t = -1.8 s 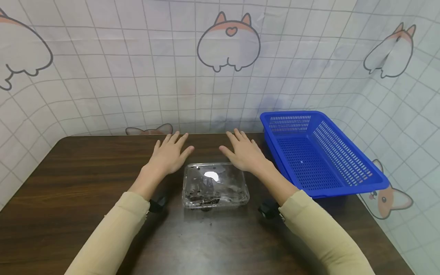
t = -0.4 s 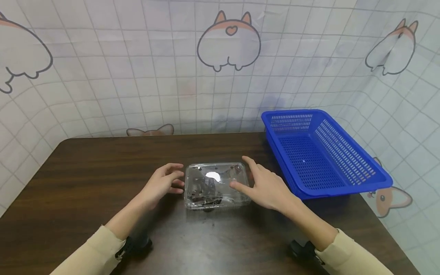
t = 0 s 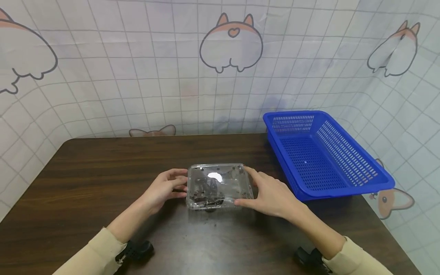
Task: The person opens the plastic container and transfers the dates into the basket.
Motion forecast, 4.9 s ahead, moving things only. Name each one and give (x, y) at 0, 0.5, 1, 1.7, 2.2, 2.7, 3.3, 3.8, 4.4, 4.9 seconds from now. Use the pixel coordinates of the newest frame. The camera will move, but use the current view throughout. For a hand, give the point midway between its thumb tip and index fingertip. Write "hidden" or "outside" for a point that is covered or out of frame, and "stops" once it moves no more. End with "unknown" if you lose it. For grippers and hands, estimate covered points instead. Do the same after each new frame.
clear plastic clamshell container: (219, 186) (219, 186) (218, 186) (214, 183) (214, 183) (214, 183) (213, 182) (211, 183) (211, 183) (210, 177)
right hand: (238, 182) (238, 182) (235, 183) (228, 185) (226, 185) (226, 184) (227, 182) (228, 182) (231, 159) (231, 139)

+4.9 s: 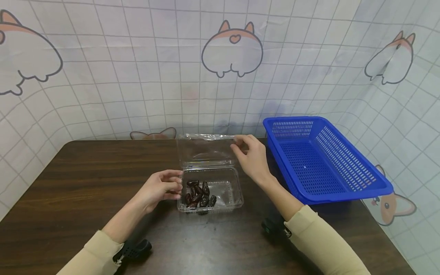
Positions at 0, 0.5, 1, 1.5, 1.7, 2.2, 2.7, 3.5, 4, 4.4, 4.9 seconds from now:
dark brown date: (212, 201) (212, 201) (212, 201) (212, 201) (212, 201) (212, 201) (212, 201) (213, 203) (212, 202) (212, 197) (218, 188)
right hand: (231, 143) (232, 144) (233, 153) (235, 153) (232, 153) (217, 172) (212, 191) (214, 201) (211, 200) (212, 194) (217, 183)

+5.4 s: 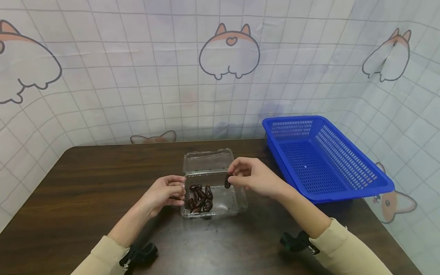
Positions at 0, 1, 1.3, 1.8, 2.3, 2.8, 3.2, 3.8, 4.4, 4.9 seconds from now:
dark brown date: (228, 181) (266, 165) (279, 162) (294, 161) (304, 163) (308, 167) (323, 175) stops
right hand: (228, 175) (264, 162) (277, 159) (292, 157) (302, 159) (307, 162) (306, 164) (283, 162) (251, 167) (233, 175)

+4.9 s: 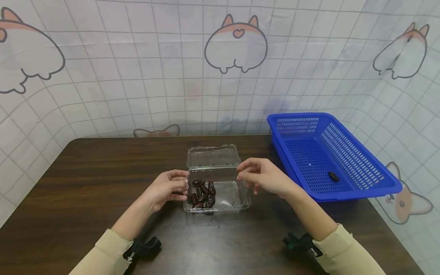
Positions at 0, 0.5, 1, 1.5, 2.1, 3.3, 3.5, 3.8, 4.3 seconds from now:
dark brown date: (212, 188) (212, 188) (212, 188) (212, 188) (210, 188) (212, 193) (212, 190) (211, 180) (216, 173)
right hand: (237, 172) (221, 177) (216, 180) (211, 183) (208, 187) (212, 192) (213, 190) (212, 181) (216, 175)

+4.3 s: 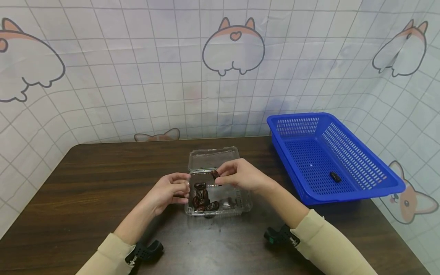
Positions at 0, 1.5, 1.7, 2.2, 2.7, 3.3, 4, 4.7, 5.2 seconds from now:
dark brown date: (216, 176) (263, 156) (278, 153) (305, 155) (306, 162) (308, 172) stops
dark brown date: (213, 206) (213, 206) (213, 206) (213, 206) (213, 206) (213, 206) (213, 206) (213, 201) (221, 181)
right hand: (215, 177) (261, 157) (276, 154) (300, 155) (301, 157) (245, 170) (216, 204) (215, 197) (223, 179)

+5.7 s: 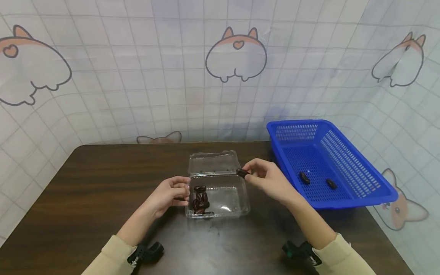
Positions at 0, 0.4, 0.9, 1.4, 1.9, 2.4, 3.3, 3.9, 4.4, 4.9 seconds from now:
dark brown date: (243, 173) (271, 165) (293, 165) (298, 168) (300, 174) hidden hidden (309, 192) stops
right hand: (243, 173) (269, 166) (290, 163) (296, 167) (299, 170) (299, 172) (245, 171) (217, 183) (210, 188) (207, 189)

